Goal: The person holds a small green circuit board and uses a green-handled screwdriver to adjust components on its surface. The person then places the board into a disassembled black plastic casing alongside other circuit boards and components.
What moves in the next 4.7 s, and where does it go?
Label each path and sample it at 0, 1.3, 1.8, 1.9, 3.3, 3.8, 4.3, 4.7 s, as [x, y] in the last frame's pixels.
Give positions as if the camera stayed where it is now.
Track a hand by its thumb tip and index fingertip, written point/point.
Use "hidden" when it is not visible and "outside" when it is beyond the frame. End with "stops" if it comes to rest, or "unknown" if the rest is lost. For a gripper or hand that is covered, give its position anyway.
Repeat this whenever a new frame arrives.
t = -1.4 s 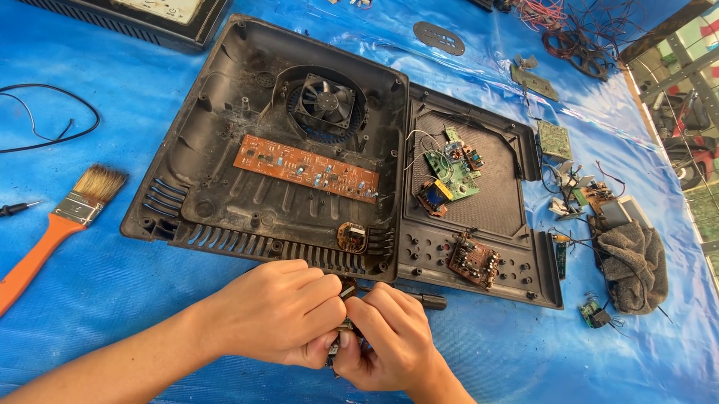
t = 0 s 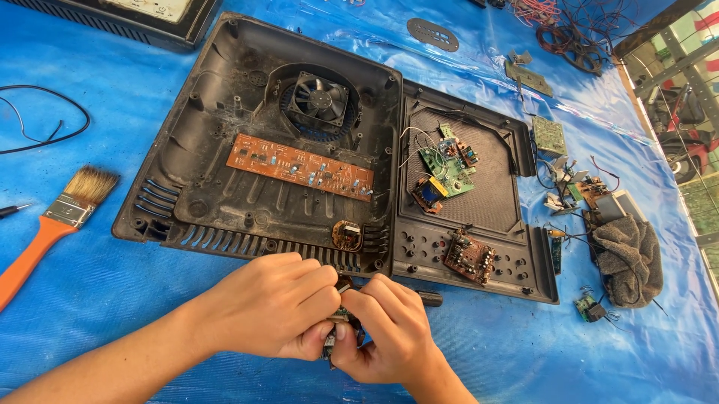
small green circuit board with blue connector: [338, 319] [297, 219] [304, 234] [322, 280] [343, 324] [342, 327] [341, 330] [341, 333]
green-handled screwdriver: hidden [304, 304] [370, 296] [439, 288] [404, 300] [420, 302] [403, 291] [402, 294]
left hand: [335, 321]/[311, 311] [308, 242]/[294, 184] [318, 271]/[299, 202] [326, 315]/[328, 262] [310, 337]/[359, 307] [312, 337]/[368, 294] [331, 363]/[342, 317] [337, 370]/[348, 315]
right hand: [344, 319]/[345, 305] [308, 314]/[318, 302] [379, 321]/[379, 316] [443, 293]/[428, 297] [419, 302]/[405, 291] [452, 300]/[415, 313] [433, 277]/[401, 293] [437, 284]/[397, 301]

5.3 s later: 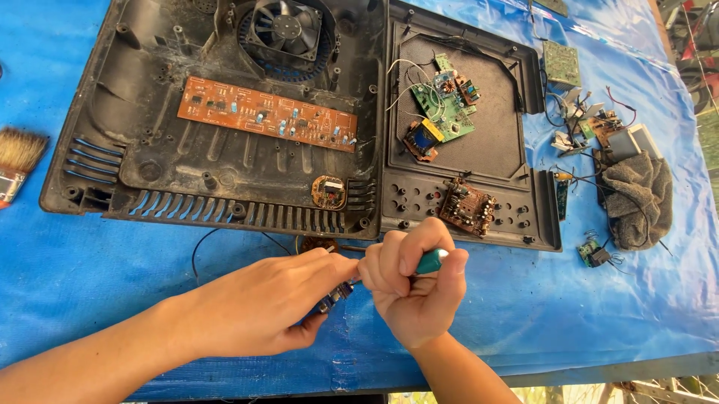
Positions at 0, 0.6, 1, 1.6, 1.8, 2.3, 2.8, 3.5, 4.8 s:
small green circuit board with blue connector: [333, 297] [331, 291] [328, 286] [327, 289] [328, 289] [330, 287] [327, 284] stops
green-handled screwdriver: [411, 266] [414, 262] [412, 266] [438, 270] [440, 272] [439, 276] [413, 268] [420, 261] [408, 265]
left hand: [319, 317]/[364, 275] [318, 325]/[364, 269] [315, 320]/[357, 265] [314, 321]/[354, 267] [315, 322]/[355, 269] [315, 320]/[353, 267] [314, 317]/[351, 264] stops
right hand: [459, 254]/[405, 270] [450, 245]/[410, 270] [451, 249]/[405, 275] [493, 257]/[433, 280] [494, 259]/[436, 280] [492, 264]/[432, 287] [447, 253]/[402, 279] [470, 244]/[412, 275] [443, 241]/[399, 277]

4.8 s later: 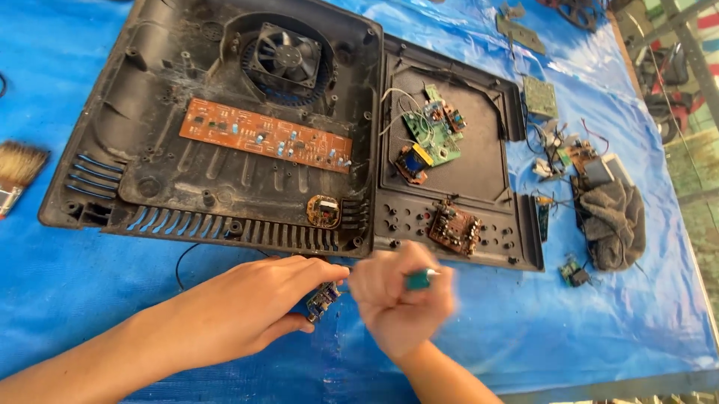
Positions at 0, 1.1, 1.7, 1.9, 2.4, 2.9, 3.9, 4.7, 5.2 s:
small green circuit board with blue connector: [321, 300] [323, 302] [322, 300] [323, 301] [323, 298] [321, 282] [322, 280] [318, 312] [328, 321]
green-handled screwdriver: [404, 282] [412, 283] [461, 287] [467, 291] [405, 278] [443, 250] [388, 285] [377, 318] [383, 287]
left hand: [308, 333]/[347, 276] [307, 334]/[347, 277] [304, 333]/[345, 278] [306, 335]/[346, 278] [311, 332]/[347, 276] [316, 321]/[338, 259] [315, 345]/[309, 255] [303, 321]/[315, 280] [325, 382]/[343, 269]
right hand: [436, 260]/[395, 294] [448, 271]/[404, 298] [526, 285]/[456, 304] [538, 287]/[462, 304] [445, 262]/[393, 292] [422, 247]/[421, 282] [355, 279]/[354, 282] [341, 304]/[341, 304] [347, 280]/[353, 303]

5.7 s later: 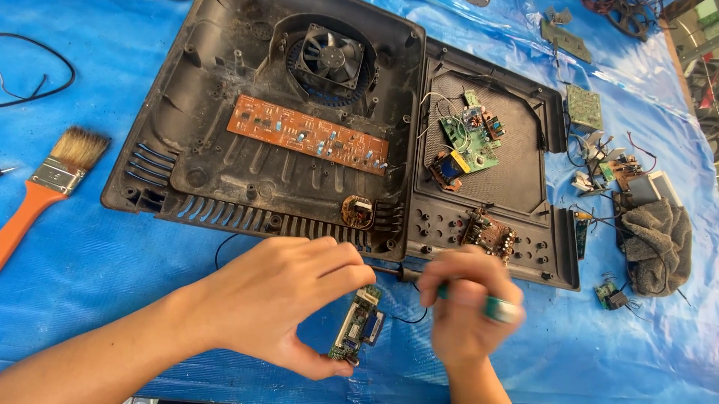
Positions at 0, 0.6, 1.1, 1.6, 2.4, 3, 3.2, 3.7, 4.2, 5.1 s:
small green circuit board with blue connector: [357, 327] [334, 323] stops
green-handled screwdriver: [470, 301] [435, 318] [393, 296] [391, 291] [368, 246] [361, 291] [368, 265] [373, 242] [366, 266] [371, 266]
left hand: [354, 369]/[366, 286] [314, 374]/[324, 295] [314, 368]/[311, 301] [316, 366]/[313, 302] [313, 362]/[323, 291] [314, 361]/[324, 287] [313, 361]/[319, 289] stops
right hand: [468, 281]/[433, 271] [433, 328]/[423, 306] [374, 317]/[386, 291] [364, 302]/[383, 289] [357, 259]/[408, 199] [349, 307]/[373, 269] [363, 268]/[390, 233] [373, 233]/[397, 195] [360, 268]/[377, 237] [370, 267]/[386, 237]

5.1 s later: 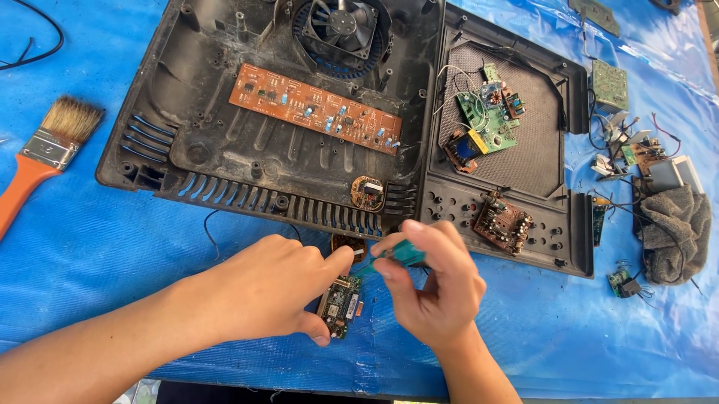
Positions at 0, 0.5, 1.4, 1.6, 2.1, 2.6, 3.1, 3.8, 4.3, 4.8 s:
green-handled screwdriver: [389, 259] [389, 255] [396, 231] [395, 230] [386, 263] [392, 261] [395, 251] [391, 253] [350, 302] [387, 254]
right hand: [387, 260]/[407, 228] [389, 258]/[413, 221] [398, 225]/[418, 195] [399, 221]/[420, 190] [378, 263]/[408, 231] [388, 265]/[420, 229] [398, 247]/[423, 214] [395, 255]/[419, 220] [346, 314]/[371, 287] [387, 255]/[415, 217]

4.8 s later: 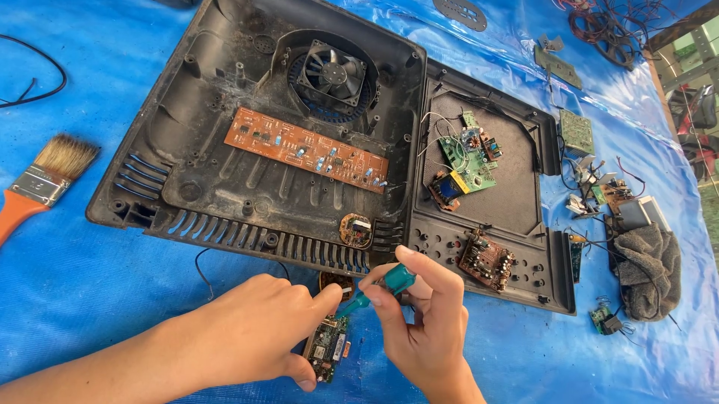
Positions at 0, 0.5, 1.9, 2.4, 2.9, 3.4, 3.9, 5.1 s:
small green circuit board with blue connector: [328, 348] [329, 349] hidden hidden hidden [335, 258] [357, 269] [366, 305]
green-handled screwdriver: [376, 291] [383, 292] [418, 351] [490, 378] [487, 361] [477, 386] [485, 357] [479, 380]
left hand: [309, 392]/[318, 313] [309, 393]/[319, 314] [369, 352]/[332, 339] [363, 374]/[375, 359] unknown
right hand: [376, 292]/[403, 255] [386, 292]/[411, 257] [399, 349]/[390, 346] [515, 380]/[466, 351] [491, 366]/[460, 312] [442, 353]/[421, 332] [448, 316]/[436, 305] [447, 353]/[421, 326]

